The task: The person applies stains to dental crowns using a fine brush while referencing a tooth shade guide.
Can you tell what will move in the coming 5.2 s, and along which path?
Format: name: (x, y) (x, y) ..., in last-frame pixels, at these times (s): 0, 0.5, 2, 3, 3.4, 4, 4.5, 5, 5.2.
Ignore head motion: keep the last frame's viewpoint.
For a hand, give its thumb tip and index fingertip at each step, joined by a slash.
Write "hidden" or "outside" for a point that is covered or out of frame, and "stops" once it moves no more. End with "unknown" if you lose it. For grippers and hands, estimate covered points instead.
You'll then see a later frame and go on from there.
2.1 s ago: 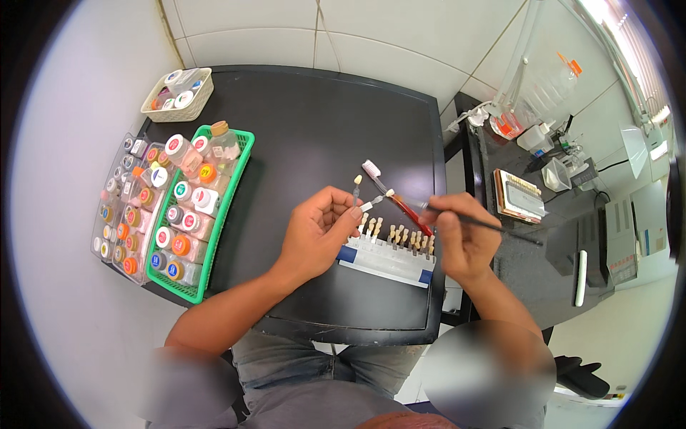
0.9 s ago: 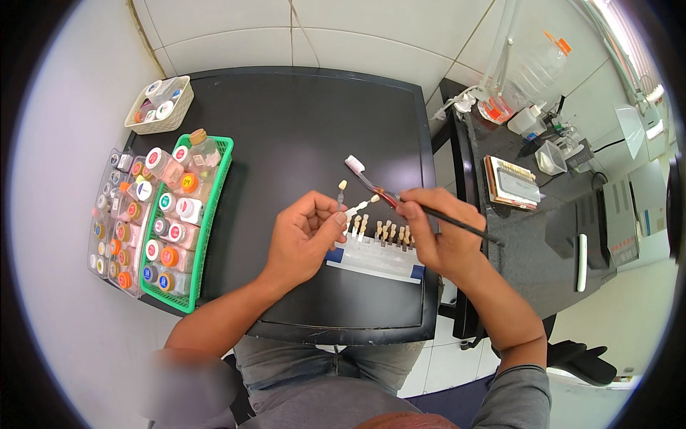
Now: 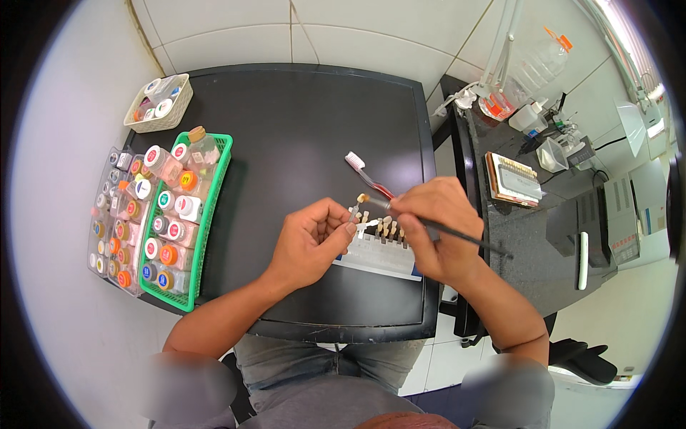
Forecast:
thin black paintbrush: (434, 225) (427, 230) (427, 237) (428, 240) (429, 235) (440, 215) (432, 221) (427, 221) (421, 238)
right hand: (399, 213)/(396, 203) (399, 214)/(397, 204) (392, 223)/(390, 215) (397, 225)/(395, 218) (394, 224)/(392, 218) (409, 209)/(407, 205) (397, 219)/(396, 211) (396, 218)/(397, 209) (390, 226)/(389, 218)

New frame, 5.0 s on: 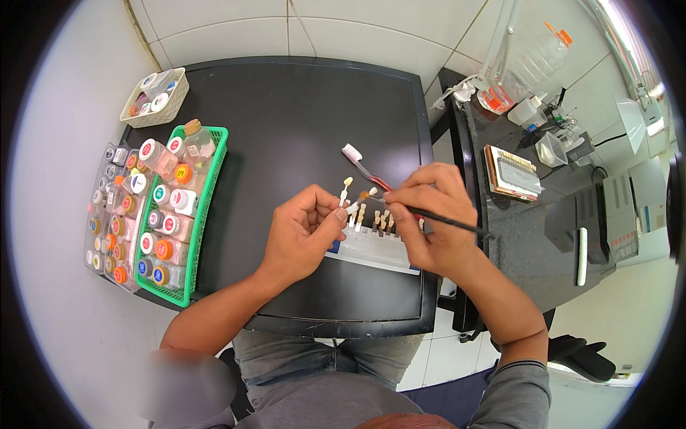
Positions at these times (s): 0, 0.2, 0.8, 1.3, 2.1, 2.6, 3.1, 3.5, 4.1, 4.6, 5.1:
thin black paintbrush: (426, 213) (419, 230) (429, 226) (425, 234) (429, 212) (406, 208) (400, 211) (403, 210) (405, 217) (410, 215) (414, 213)
bunch of tooth shade tabs: (348, 205) (349, 205) (352, 207) (354, 209) (355, 211) (355, 208) (363, 226) (361, 221) (362, 219) stops
left hand: (342, 211)/(342, 211) (344, 211)/(343, 211) (346, 216)/(346, 217) (348, 218)/(346, 219) (347, 221)/(345, 220) (349, 217)/(350, 209) (364, 242)/(360, 229) (356, 232)/(351, 225) (354, 234)/(351, 225) (359, 233)/(356, 225) (363, 240)/(362, 220)
right hand: (394, 210)/(395, 201) (388, 218)/(387, 210) (385, 220)/(387, 207) (387, 217)/(388, 205) (401, 201)/(399, 188) (380, 210)/(378, 201) (383, 214)/(369, 202) (380, 221)/(374, 200) (376, 226)/(374, 221) (375, 218)/(373, 221) (375, 213)/(374, 219)

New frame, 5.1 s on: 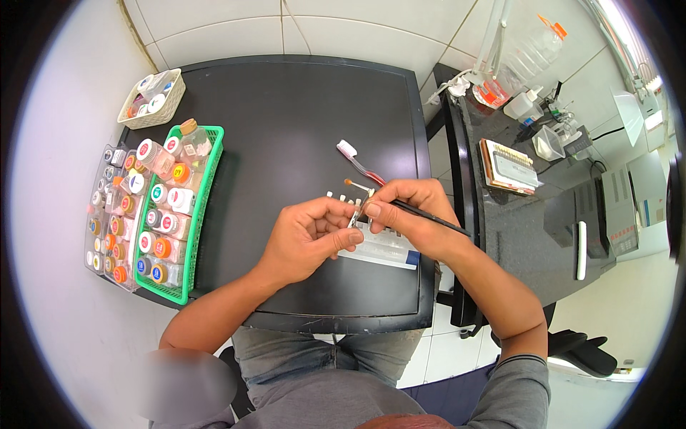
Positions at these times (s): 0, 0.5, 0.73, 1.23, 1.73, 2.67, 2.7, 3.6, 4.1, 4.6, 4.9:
thin black paintbrush: (408, 207) (406, 209) (406, 208) (404, 204) (401, 204) (428, 211) (425, 214) (428, 203) (424, 205) (428, 196) (435, 196)
bunch of tooth shade tabs: (359, 210) (358, 214) (358, 213) (356, 210) (356, 209) (345, 206) stops
left hand: (358, 235)/(357, 215) (359, 238)/(353, 216) (359, 238)/(353, 216) (353, 232)/(353, 212) (349, 220)/(349, 204) (340, 215)/(345, 200) (340, 216)/(345, 200) (339, 215)/(342, 204) stops
right hand: (369, 208)/(368, 214) (366, 210)/(366, 217) (368, 207)/(369, 215) (364, 208)/(363, 206) (362, 216)/(361, 204) (379, 209)/(377, 195) (376, 211)/(375, 199) (384, 197)/(385, 193) stops

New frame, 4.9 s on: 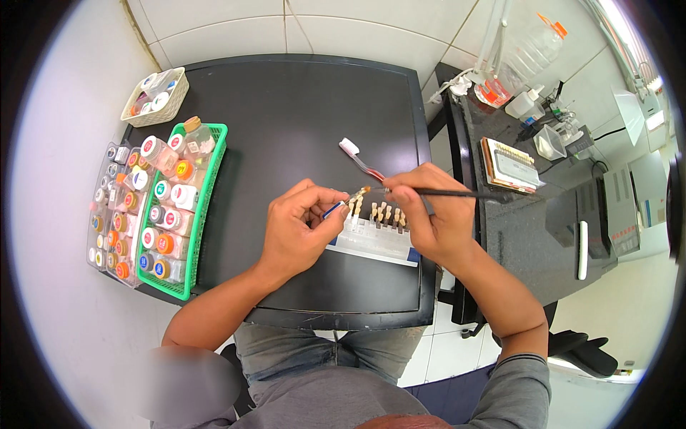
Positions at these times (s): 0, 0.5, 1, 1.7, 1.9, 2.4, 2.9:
thin black paintbrush: (436, 193) (429, 203) (435, 198) (435, 187) (436, 196) (420, 201) (423, 177)
right hand: (387, 196)/(388, 193) (383, 196)/(385, 192) (389, 198)/(386, 191) (393, 186)/(391, 183) (390, 193)/(391, 186) (386, 196)/(389, 189) (401, 175)/(401, 178)

